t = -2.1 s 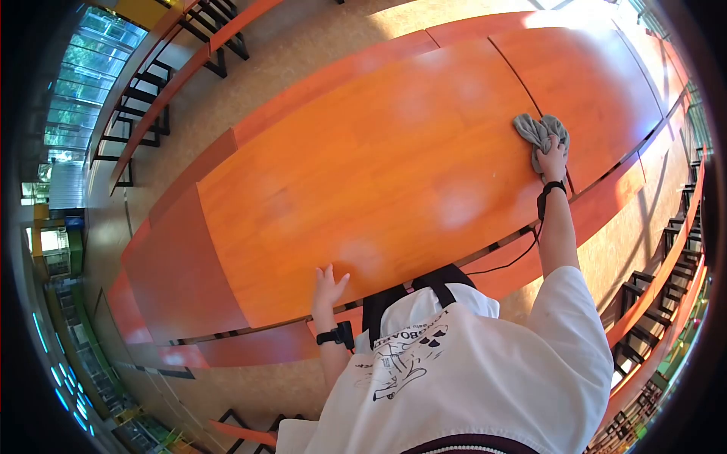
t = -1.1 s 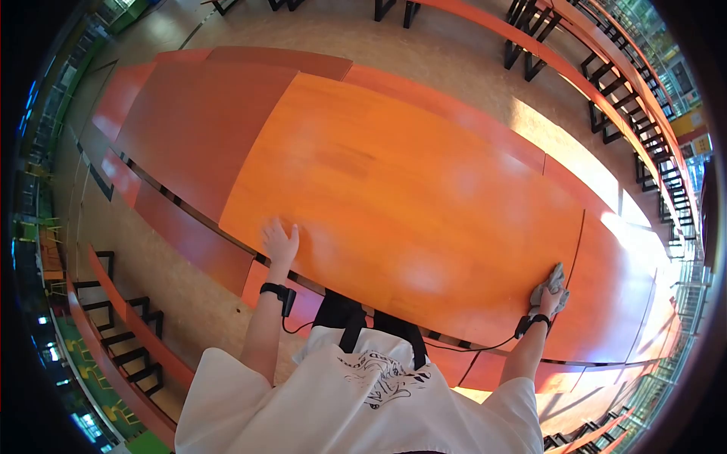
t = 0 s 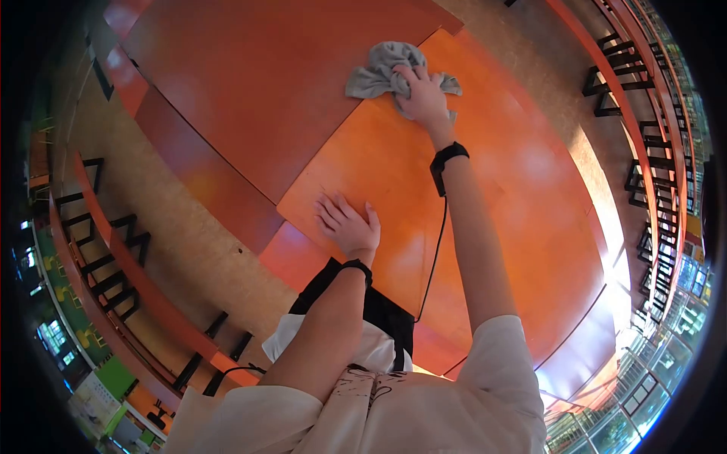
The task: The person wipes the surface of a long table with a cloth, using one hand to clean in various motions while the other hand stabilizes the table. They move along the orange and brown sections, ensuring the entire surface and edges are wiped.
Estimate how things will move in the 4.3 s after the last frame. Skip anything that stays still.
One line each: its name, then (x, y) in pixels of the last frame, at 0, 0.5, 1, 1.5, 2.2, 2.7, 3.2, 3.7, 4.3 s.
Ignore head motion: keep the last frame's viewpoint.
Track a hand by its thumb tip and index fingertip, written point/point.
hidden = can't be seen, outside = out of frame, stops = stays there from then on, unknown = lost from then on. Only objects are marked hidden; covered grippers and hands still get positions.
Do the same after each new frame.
gray cleaning cloth: (398, 77) (554, 183) (540, 197) (376, 122) (538, 202) (568, 328) (590, 232) (566, 209) (559, 345)
left hand: (366, 206)/(337, 192) (365, 206)/(336, 193) (366, 208)/(336, 194) (364, 207)/(334, 192) (351, 195)/(323, 185) (334, 186)/(303, 177) (334, 189)/(307, 179) (328, 185)/(298, 177) (342, 190)/(313, 179)
right hand: (400, 96)/(397, 72) (548, 187)/(567, 183) (530, 192)/(549, 189) (360, 150)/(354, 127) (530, 225)/(543, 208) (565, 328)/(574, 333) (581, 236)/(592, 227) (563, 227)/(572, 213) (551, 344)/(560, 349)

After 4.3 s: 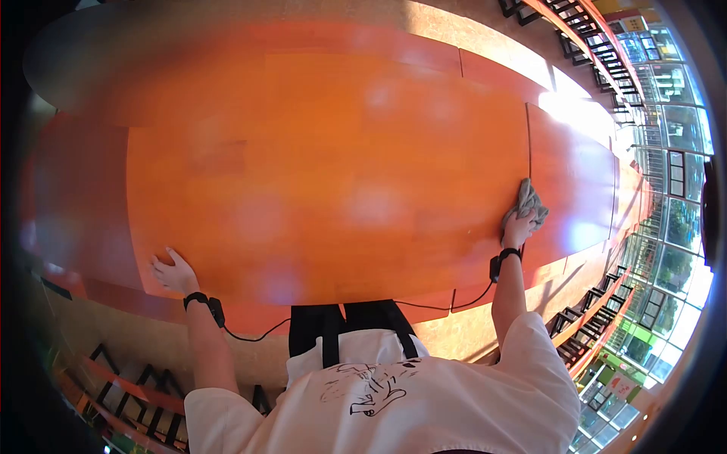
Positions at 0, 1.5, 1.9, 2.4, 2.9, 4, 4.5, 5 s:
gray cleaning cloth: (527, 207) (296, 235) (309, 247) (468, 225) (486, 242) (527, 245) (551, 232) (531, 244)
left hand: (166, 248)/(151, 255) (174, 243)/(158, 252) (173, 246)/(156, 252) (287, 275)/(245, 269) (317, 285)/(268, 270) (382, 276)/(341, 244) (418, 272)/(382, 241) (413, 273)/(381, 244)
right hand: (516, 213)/(533, 209) (284, 268)/(279, 248) (312, 275)/(300, 259) (464, 252)/(475, 234) (466, 254)/(482, 241) (520, 265)/(530, 253) (544, 245)/(553, 236) (514, 259)/(524, 244)

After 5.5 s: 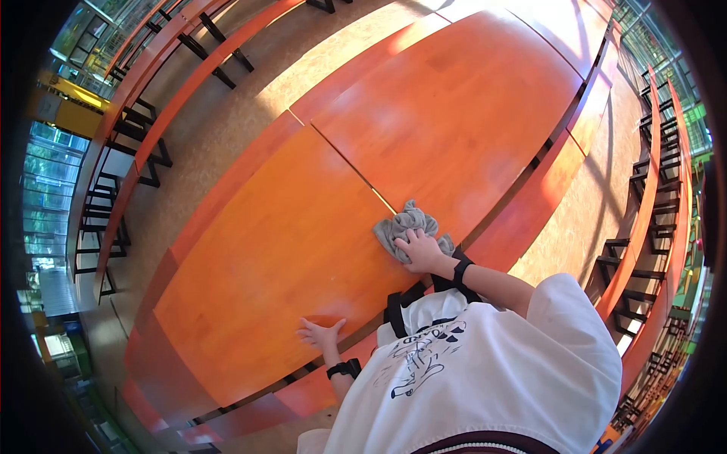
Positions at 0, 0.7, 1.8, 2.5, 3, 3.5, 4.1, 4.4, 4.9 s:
gray cleaning cloth: (410, 230) (513, 129) (443, 113) (447, 84) (375, 176) (485, 69) (346, 108) (345, 160) (475, 58)
left hand: (343, 323)/(299, 321) (416, 222)/(376, 234) (421, 246)/(374, 259) (426, 243)/(377, 258) stops
right hand: (407, 264)/(397, 243) (527, 143)/(522, 127) (459, 127)/(450, 111) (438, 97)/(437, 77) (394, 175)/(375, 176) (489, 78)/(489, 63) (354, 123)/(339, 114) (368, 162)/(350, 166) (481, 70)/(477, 55)

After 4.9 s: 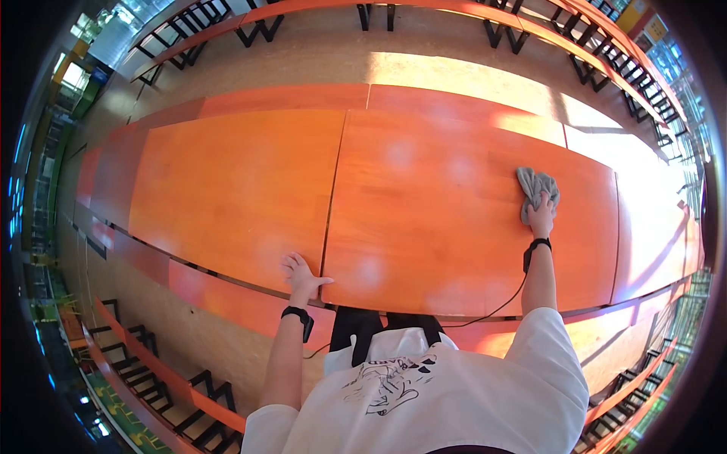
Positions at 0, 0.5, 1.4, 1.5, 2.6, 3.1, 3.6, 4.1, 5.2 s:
gray cleaning cloth: (537, 192) (541, 266) (387, 274) (396, 284) (491, 267) (453, 262) (582, 229) (611, 263) (516, 149)
left hand: (332, 282)/(290, 252) (330, 282)/(291, 252) (330, 282)/(293, 253) (328, 281)/(291, 252) (390, 281)/(345, 260) (391, 283)/(349, 264) (421, 284)/(381, 278) (438, 288)/(397, 284) (433, 306)/(409, 284)
right hand: (530, 207)/(542, 192) (524, 269)/(541, 266) (386, 302)/(380, 289) (402, 309)/(396, 297) (473, 298)/(477, 277) (444, 293)/(441, 277) (579, 247)/(587, 233) (605, 262)/(614, 261) (523, 169)/(522, 152)

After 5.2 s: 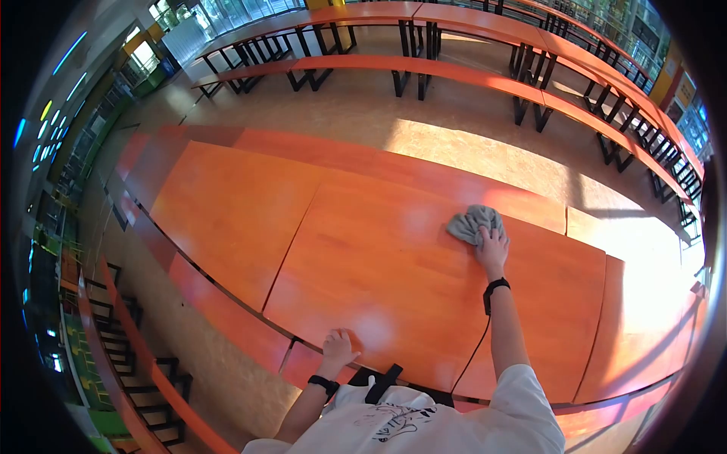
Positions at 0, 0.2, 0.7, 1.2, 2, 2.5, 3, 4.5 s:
gray cleaning cloth: (476, 225) (550, 259) (579, 363) (577, 361) (576, 362) (576, 362) (508, 333) (569, 369)
left hand: (358, 356)/(342, 329) (367, 353)/(340, 325) (364, 352)/(337, 325) outside outside outside (406, 375)/(389, 339) (459, 371)/(433, 340)
right hand: (481, 245)/(481, 228) (545, 279)/(553, 263) (563, 375)/(578, 369) (562, 372)/(577, 367) (561, 371)/(577, 367) (561, 371)/(577, 367) (485, 352)/(493, 336) (551, 393)/(565, 378)

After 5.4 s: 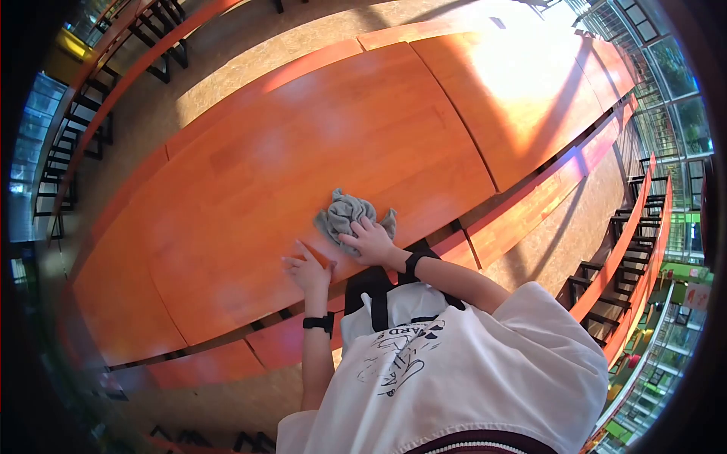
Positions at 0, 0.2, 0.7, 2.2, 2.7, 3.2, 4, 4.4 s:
gray cleaning cloth: (352, 220) (352, 219) (398, 176) (446, 150) (541, 99) (560, 117) (489, 154) (544, 128)
left hand: (334, 265)/(294, 242) (333, 266)/(294, 242) (338, 244)/(295, 233) (399, 203)/(347, 207) (440, 186)/(405, 199) (443, 180)/(417, 197) (439, 183)/(416, 198) (465, 167)/(439, 177)
right hand: (355, 252)/(342, 237) (356, 251)/(344, 238) (403, 191)/(393, 184) (448, 179)/(439, 161) (545, 110)/(546, 97) (554, 123)/(561, 114) (502, 178)/(495, 168) (555, 139)/(550, 130)

